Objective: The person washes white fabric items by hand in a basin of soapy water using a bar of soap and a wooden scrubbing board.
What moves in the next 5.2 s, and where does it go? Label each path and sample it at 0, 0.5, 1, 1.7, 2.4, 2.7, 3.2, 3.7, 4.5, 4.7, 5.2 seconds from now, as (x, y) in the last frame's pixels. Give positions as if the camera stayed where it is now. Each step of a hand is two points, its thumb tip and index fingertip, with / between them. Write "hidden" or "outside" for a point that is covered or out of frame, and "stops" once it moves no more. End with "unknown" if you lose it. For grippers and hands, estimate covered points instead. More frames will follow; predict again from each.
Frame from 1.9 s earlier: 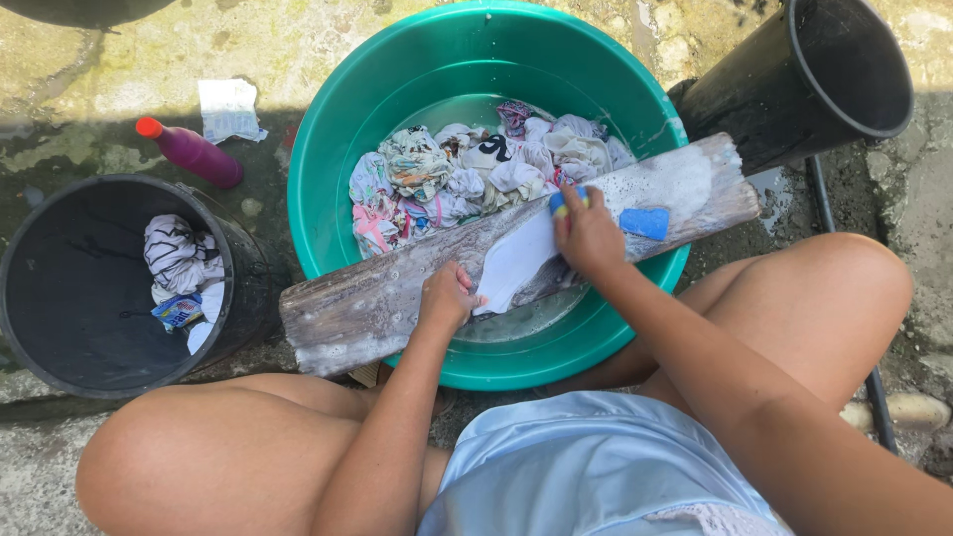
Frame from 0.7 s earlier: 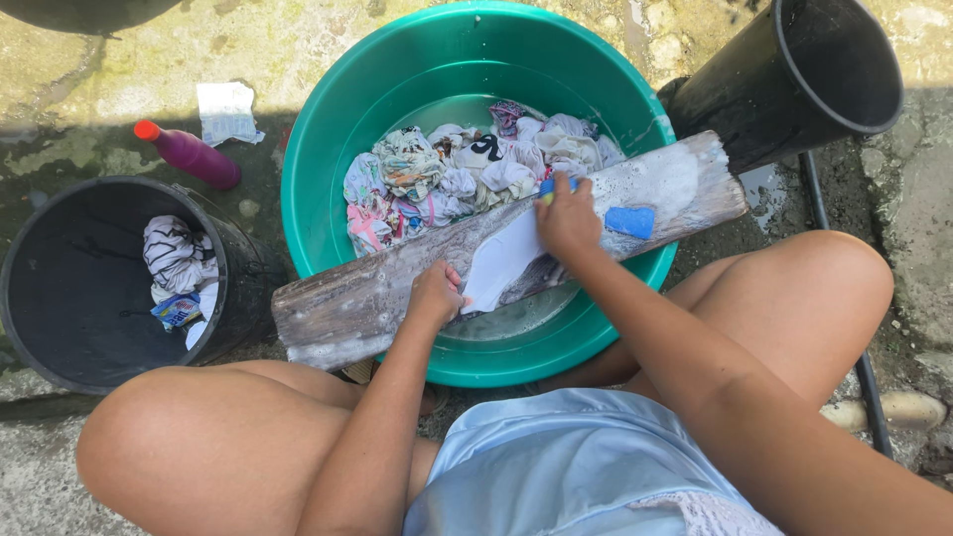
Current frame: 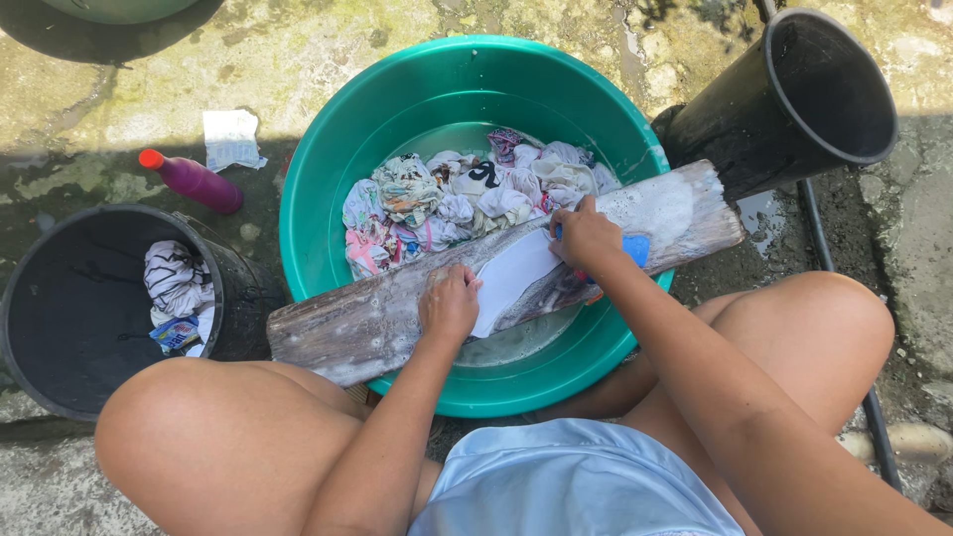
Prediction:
white sock: (514, 272) (499, 279) (497, 278) (502, 287) (528, 258) (529, 257) (518, 257) (492, 272) (494, 281) (494, 276) (483, 271)
red, yellow and blue scrubber: (566, 238) (581, 242) (543, 198) (551, 226) (471, 266) (482, 249) (485, 278) (531, 239) (533, 235) (566, 224) (511, 237)
left hand: (478, 280)/(466, 276) (490, 316)/(489, 302) (474, 306)/(452, 265) (478, 313)/(453, 269) (472, 308)/(445, 262) (466, 307)/(441, 261) (474, 308)/(441, 262) (460, 292)/(435, 255) (463, 299)/(387, 256) (460, 300)/(437, 262) (440, 287)/(434, 278)
right hand: (552, 251)/(555, 236) (555, 232)/(576, 197) (522, 222)/(528, 192) (538, 243)/(546, 217) (472, 280)/(474, 248) (469, 267)/(477, 235) (478, 300)/(480, 271) (518, 268)/(518, 224) (526, 247)/(523, 211) (544, 254)/(551, 202) (524, 241)/(525, 213)

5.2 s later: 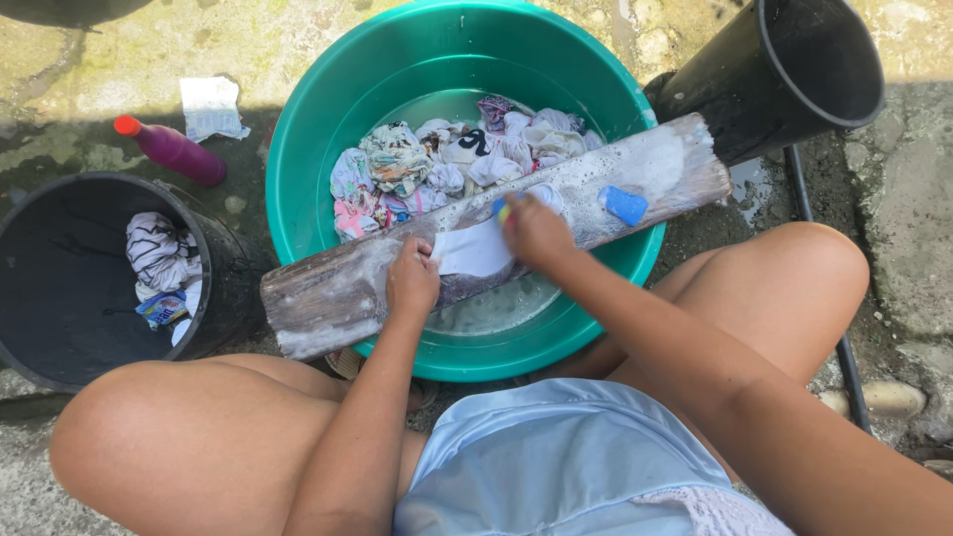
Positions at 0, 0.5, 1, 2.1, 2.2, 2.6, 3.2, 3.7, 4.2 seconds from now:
white sock: (476, 247) (505, 229) (492, 241) (487, 240) (486, 230) (485, 230) (507, 247) (492, 255) (478, 265)
red, yellow and blue scrubber: (505, 211) (482, 268) (557, 214) (554, 192) (560, 166) (587, 162) (614, 210) stops
left hand: (434, 263)/(427, 254) (436, 263)/(436, 252) (445, 247)/(440, 249) (436, 260)/(426, 256) (430, 258)/(423, 256) (432, 243)/(422, 248) (488, 265)/(464, 244) (481, 257)/(482, 247) (472, 253)/(472, 248)
right hand: (518, 215)/(519, 187) (487, 279)/(481, 247) (540, 236)/(547, 203) (536, 201)/(539, 175) (544, 190)/(549, 165) (569, 175)/(588, 135) (509, 252)/(500, 256) (511, 256)/(499, 250) (481, 264)/(474, 254)

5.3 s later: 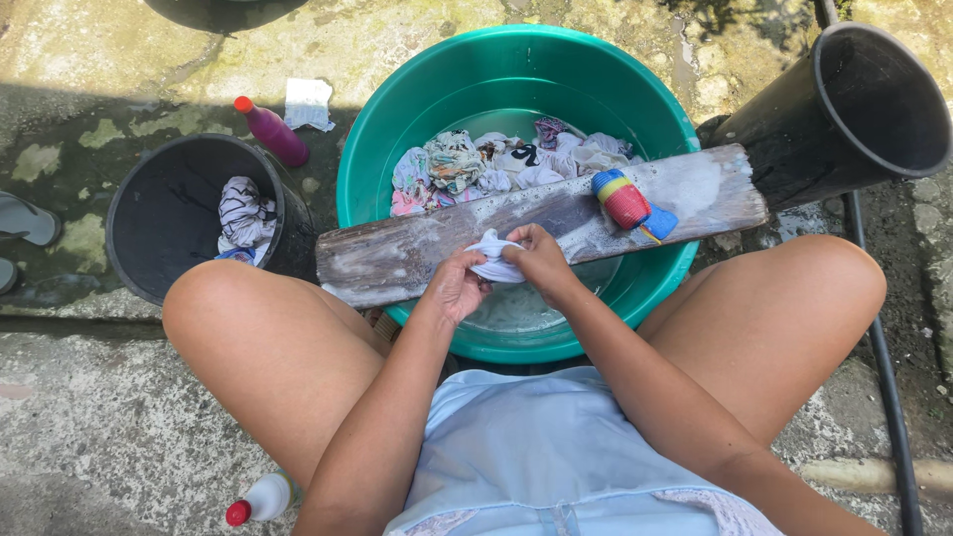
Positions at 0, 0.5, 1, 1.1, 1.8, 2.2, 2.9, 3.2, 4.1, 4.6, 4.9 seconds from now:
white sock: (496, 258) (512, 260) (511, 286) (518, 272) (521, 277) (524, 250) (498, 221) (522, 283) (505, 298) (484, 297) (516, 273)
left hand: (483, 257)/(484, 242) (494, 264)/(501, 252) (517, 260)/(530, 273) (504, 252)/(522, 258) (513, 242)/(522, 253) (497, 233)/(504, 255) (419, 206)/(420, 228) (486, 277)/(467, 276) (485, 308)/(475, 306) (488, 290)/(484, 295) (503, 248)/(512, 266)
right hand: (506, 251)/(510, 240) (533, 246)/(512, 248) (501, 251)/(493, 245) (512, 241)/(500, 237) (497, 204)/(498, 220) (577, 162)/(570, 195) (567, 172)/(567, 205) (544, 264)/(560, 262) (545, 258)/(555, 244) (480, 273)/(480, 282) (526, 241)/(516, 253)

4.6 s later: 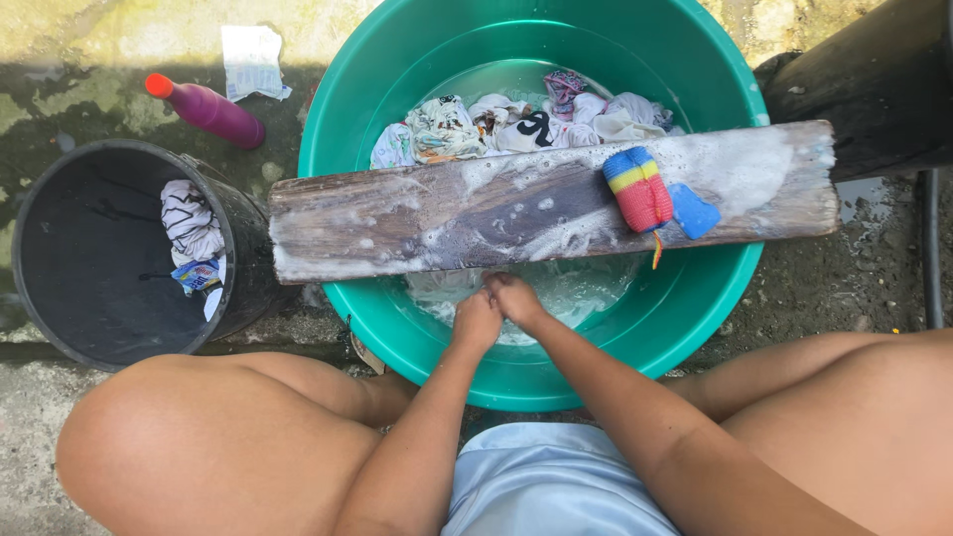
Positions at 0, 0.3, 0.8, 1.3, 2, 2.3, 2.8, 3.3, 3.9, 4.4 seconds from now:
white sock: (493, 299) (529, 286) (489, 303) (526, 315) (544, 274) (510, 260) (246, 288) (246, 288) (246, 288) hidden
wooden scrubbing board: (552, 201) (552, 201) (552, 201) (552, 201) (552, 201) (552, 201) (552, 201) (547, 224) (542, 124) (519, 112)
left hand: (497, 298)/(493, 301) (513, 261)/(524, 278) (492, 241)/(520, 271) (524, 256)/(542, 268) (518, 275)/(502, 255) (447, 254)/(437, 241) (414, 249)/(413, 240) (428, 249)/(440, 247) (429, 173)/(446, 185) (481, 284)/(485, 281)
right hand: (487, 276)/(487, 282) (539, 251)/(528, 263) (487, 279)/(482, 271) (530, 230)/(527, 265) (520, 237)/(530, 265) (493, 218)/(495, 240) (443, 241)/(434, 250) (631, 221)/(623, 214) (600, 178)/(596, 173) (536, 273)/(527, 285)

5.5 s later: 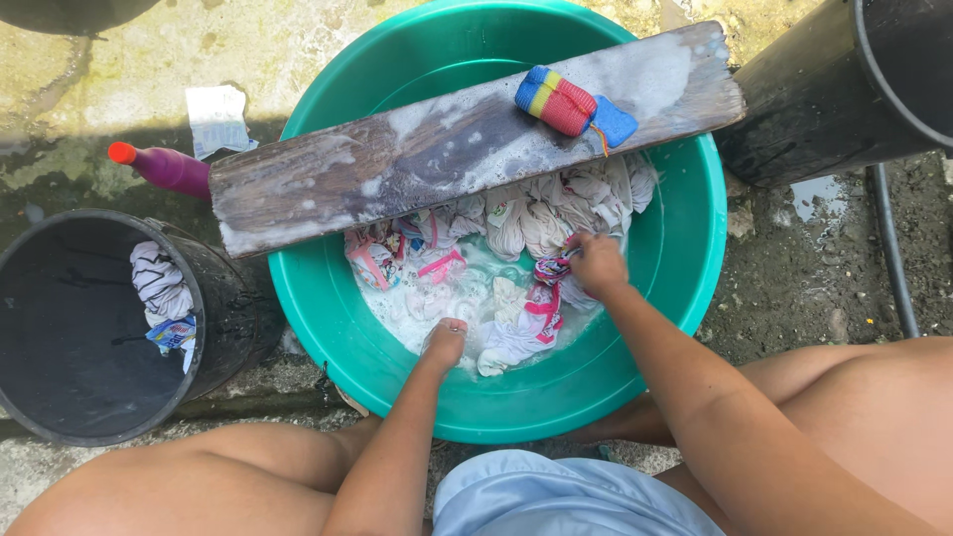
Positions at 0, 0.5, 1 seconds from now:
white garment with pink trim: (530, 313) (479, 340) (469, 339)
left hand: (465, 326)/(465, 324) (483, 369)/(477, 352) (439, 336)/(436, 332)
right hand: (561, 269)/(566, 255) (507, 343)/(517, 324) (504, 343)/(515, 341)

